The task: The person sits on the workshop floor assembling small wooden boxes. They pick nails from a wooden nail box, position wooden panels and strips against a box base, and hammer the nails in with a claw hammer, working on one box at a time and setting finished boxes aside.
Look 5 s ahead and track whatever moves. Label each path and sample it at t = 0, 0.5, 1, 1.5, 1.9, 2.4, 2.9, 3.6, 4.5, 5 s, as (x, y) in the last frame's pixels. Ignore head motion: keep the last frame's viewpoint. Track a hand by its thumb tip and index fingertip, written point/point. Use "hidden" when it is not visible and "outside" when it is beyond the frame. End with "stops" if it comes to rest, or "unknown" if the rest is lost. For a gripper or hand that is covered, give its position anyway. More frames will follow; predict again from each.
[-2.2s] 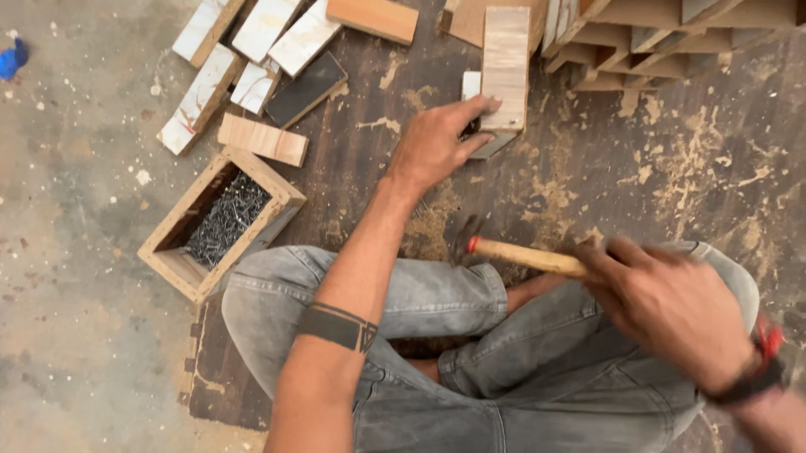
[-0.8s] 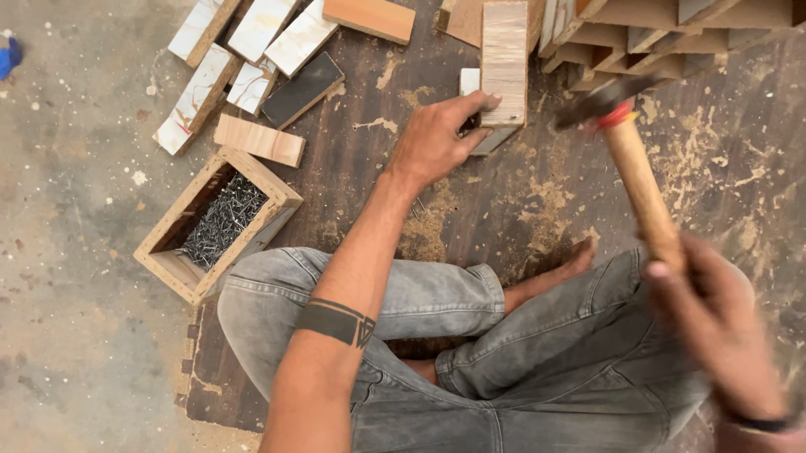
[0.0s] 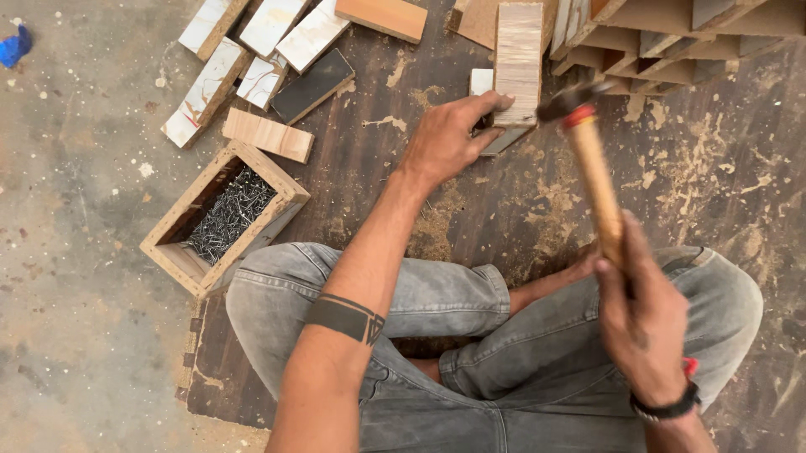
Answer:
hammer with wooden handle: (597, 182) (677, 199) (651, 206) (604, 179) (632, 181) (598, 184) (622, 187) (614, 201) stops
left hand: (501, 135)/(511, 107) (499, 131)/(507, 102) (501, 134)/(510, 106) (502, 135)/(510, 111) (504, 132)/(510, 108) (505, 133)/(514, 110) (524, 136)/(497, 61) (518, 141)/(490, 67) (429, 171)/(424, 169) (408, 192)/(412, 191)
right hand: (609, 268)/(639, 224) (628, 277)/(653, 243) (603, 272)/(655, 235) (581, 262)/(614, 226) (595, 264)/(640, 230) (599, 260)/(638, 216) (600, 253)/(630, 211) (602, 248)/(606, 213) (601, 252)/(608, 215) (596, 252)/(607, 215)

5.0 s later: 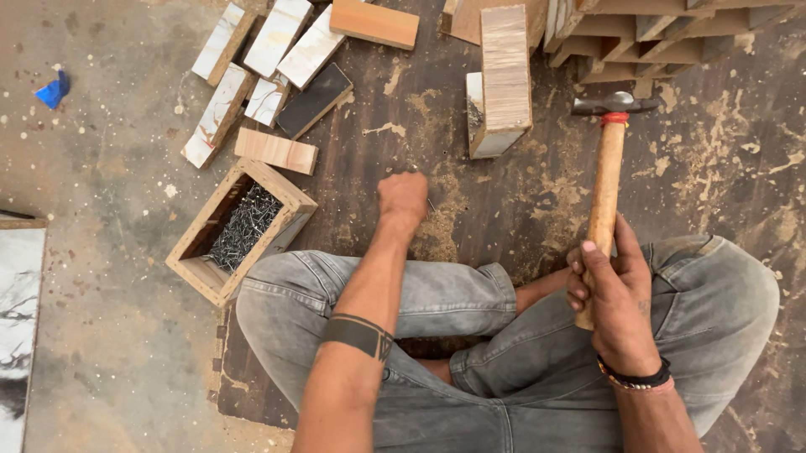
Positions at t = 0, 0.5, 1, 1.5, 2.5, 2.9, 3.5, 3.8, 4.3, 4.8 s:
hammer with wooden handle: (604, 199) (599, 200) (595, 200) (580, 191) (598, 191) (583, 193) (586, 201) stops
left hand: (411, 195)/(416, 193) (462, 120)/(467, 100) (508, 127)/(507, 117) (504, 129)/(504, 116) (498, 141)/(497, 88) (502, 146)/(499, 106) (503, 146)/(500, 105) (511, 145)/(474, 76) (509, 149)/(475, 78) (495, 145)/(480, 76)
right hand: (587, 246)/(600, 207) (581, 249)/(598, 210) (576, 249)/(593, 211) (570, 260)/(600, 210) (588, 250)/(606, 208) (577, 252)/(597, 208) (577, 253)/(591, 213) (579, 252)/(591, 212) (576, 255)/(585, 217) (578, 254)/(593, 217)

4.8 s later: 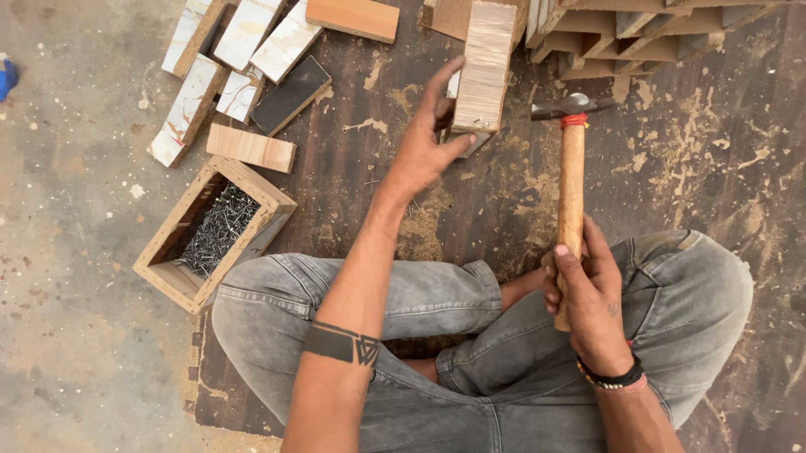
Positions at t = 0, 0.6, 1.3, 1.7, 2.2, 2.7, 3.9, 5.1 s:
hammer with wooden handle: (570, 201) (561, 196) (555, 197) (574, 197) (611, 193) (536, 197) (483, 205) (458, 194)
small three-sided wooden box: (480, 78) (470, 82) (471, 82) (476, 80) (471, 78) (454, 114) (473, 162) (466, 155)
left hand: (479, 140)/(462, 69) (474, 144)/(472, 101) (469, 144)/(472, 98) (480, 129)/(454, 82) (428, 151)/(464, 126) (417, 141)/(380, 115) (431, 162)/(416, 123) (423, 158)/(403, 120)
right hand: (563, 249)/(577, 212) (554, 250)/(570, 209) (551, 252)/(565, 210) (565, 244)/(569, 213) (584, 245)/(591, 217) (533, 239)/(535, 210) (461, 228)/(464, 213) (445, 228)/(442, 214)

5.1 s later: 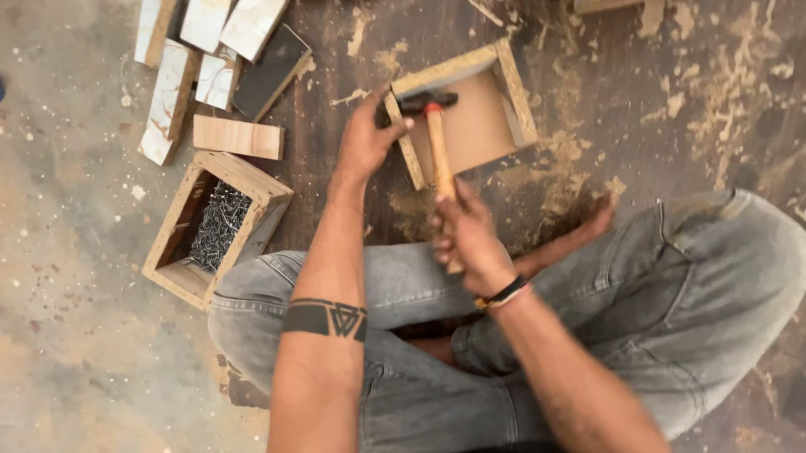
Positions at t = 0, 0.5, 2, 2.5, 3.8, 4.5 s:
hammer with wooden handle: (442, 170) (444, 168) (527, 163) (570, 161) stops
small three-sided wooden box: (461, 115) (458, 113) (448, 109) (447, 104) (461, 134) (403, 119)
left hand: (413, 123)/(387, 82) (411, 125)/(383, 86) (401, 126)/(372, 93) (397, 123)/(369, 97) (416, 116)/(414, 87) (463, 115)/(455, 30)
right hand: (438, 204)/(436, 187) (440, 200)/(441, 184) (515, 217)/(538, 174) (544, 184)/(588, 162) (458, 137)/(458, 66) (401, 177)/(464, 117)

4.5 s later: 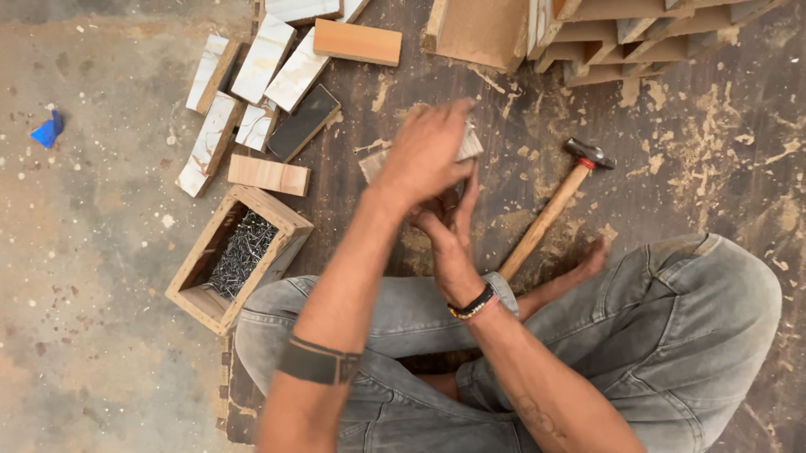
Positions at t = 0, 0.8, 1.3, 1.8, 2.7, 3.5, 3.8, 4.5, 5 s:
small three-sided wooden box: (422, 164) (417, 141) (416, 140) (417, 140) (416, 138) (417, 133) stops
left hand: (473, 163)/(468, 96) (460, 178)/(464, 108) (447, 170)/(460, 111) (455, 171)/(469, 111) (464, 175)/(475, 112) (466, 175)/(468, 109) stops
right hand: (420, 212)/(473, 165) (466, 179)/(474, 146) (445, 166)/(478, 121) (446, 162)/(478, 123) (445, 169)/(480, 112) (454, 163)/(476, 123) (448, 166)/(478, 118) (453, 182)/(489, 133) (531, 210)/(550, 196)

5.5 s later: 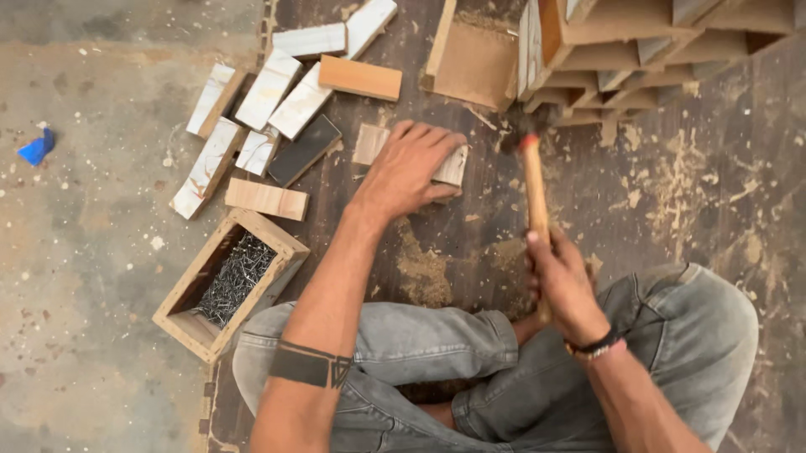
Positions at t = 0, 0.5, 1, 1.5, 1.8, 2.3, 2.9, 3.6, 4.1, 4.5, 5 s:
hammer with wooden handle: (538, 214) (541, 218) (541, 202) (566, 192) (538, 212) (561, 209) (521, 227) (546, 232) (550, 236) (551, 258) (536, 286)
small three-sided wooden box: (411, 159) (414, 156) (413, 158) (414, 158) (412, 159) (414, 160) (415, 161) (418, 161) (418, 163) (458, 169) (443, 211)
left hand: (457, 195)/(461, 137) (458, 197)/(462, 138) (456, 195)/(462, 138) (460, 200)/(467, 139) (462, 200)/(467, 138) (460, 201)/(465, 142) (460, 199)/(465, 140) (461, 198)/(456, 134) (460, 200)/(453, 141) (455, 172)/(424, 118) (434, 192)/(412, 155)
right hand: (529, 234)/(523, 232) (560, 286)/(575, 232) (563, 282)/(572, 224) (583, 280)/(601, 222) (572, 281)/(579, 228) (580, 292)/(597, 237) (553, 293)/(560, 248) (557, 283)/(554, 248) (555, 275)/(551, 245) (555, 269)/(547, 257) (527, 201)/(537, 176)

